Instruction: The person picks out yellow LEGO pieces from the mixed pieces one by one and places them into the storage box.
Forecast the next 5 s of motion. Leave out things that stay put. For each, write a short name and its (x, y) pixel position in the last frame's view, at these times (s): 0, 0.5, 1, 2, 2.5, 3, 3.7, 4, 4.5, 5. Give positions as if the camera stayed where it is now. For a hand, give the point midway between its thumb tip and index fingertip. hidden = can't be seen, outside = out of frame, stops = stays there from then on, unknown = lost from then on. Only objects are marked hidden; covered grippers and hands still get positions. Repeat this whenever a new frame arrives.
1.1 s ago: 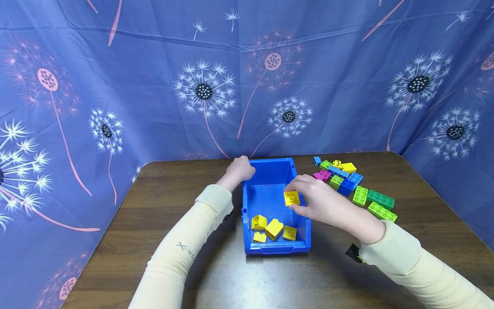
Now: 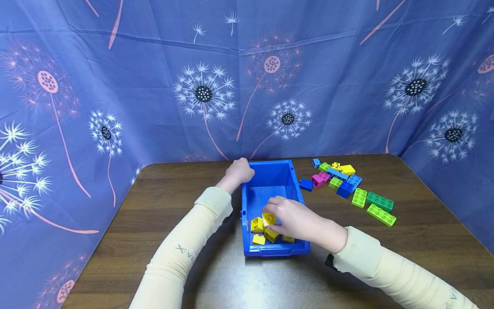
square yellow LEGO brick: (269, 220) (263, 229) (260, 231) (258, 236) stops
right hand: (270, 225) (263, 234) (261, 236) (267, 227) (274, 210) (287, 191) (307, 167) (314, 161) (328, 154) (340, 152)

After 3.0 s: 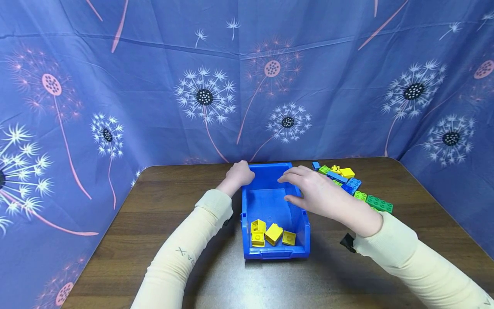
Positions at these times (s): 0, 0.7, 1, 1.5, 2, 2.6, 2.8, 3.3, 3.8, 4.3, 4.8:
right hand: (287, 193) (307, 169) (314, 163) (327, 157) (340, 155) (347, 156) (348, 158) (350, 163) (350, 166) (349, 169) (348, 170)

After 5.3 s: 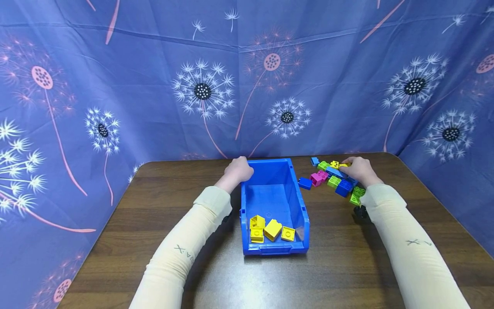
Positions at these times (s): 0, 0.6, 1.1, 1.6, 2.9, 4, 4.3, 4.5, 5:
tall yellow LEGO brick: (343, 166) (346, 164) (345, 162) (342, 158) (327, 153) (305, 167) (299, 173) (294, 179) (287, 193)
right hand: (349, 165) (352, 161) (351, 158) (347, 154) (329, 150) (306, 166) (300, 173) (295, 178) (286, 195)

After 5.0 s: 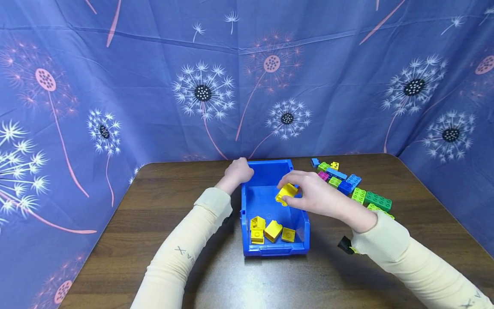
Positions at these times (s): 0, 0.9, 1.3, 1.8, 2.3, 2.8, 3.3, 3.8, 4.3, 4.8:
tall yellow LEGO brick: (286, 194) (277, 213) (275, 221) stops
right hand: (286, 196) (276, 218) (273, 226) (272, 230) (271, 229) (271, 227) (275, 210) (279, 189) (290, 171) (304, 162)

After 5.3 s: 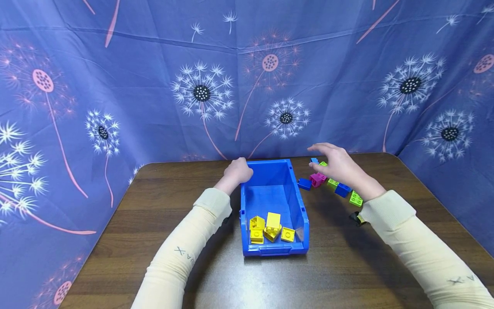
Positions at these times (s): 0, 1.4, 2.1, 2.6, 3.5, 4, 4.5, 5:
right hand: (315, 157) (338, 152) (339, 159) stops

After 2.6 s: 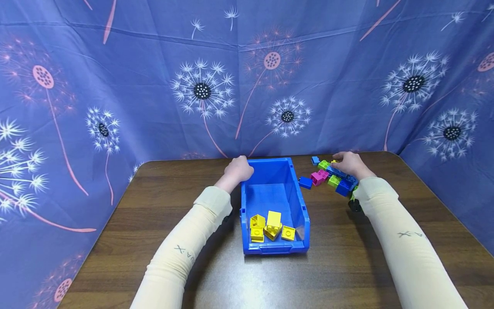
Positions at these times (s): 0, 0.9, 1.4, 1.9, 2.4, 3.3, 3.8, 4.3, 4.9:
small studded yellow LEGO piece: (334, 162) (334, 163) (334, 163) (335, 161) (336, 161) (335, 155) (330, 152) (323, 153) (313, 161)
right hand: (339, 161) (339, 161) (339, 162) (340, 162) (341, 160) (340, 151) (335, 149) (328, 150) (317, 157)

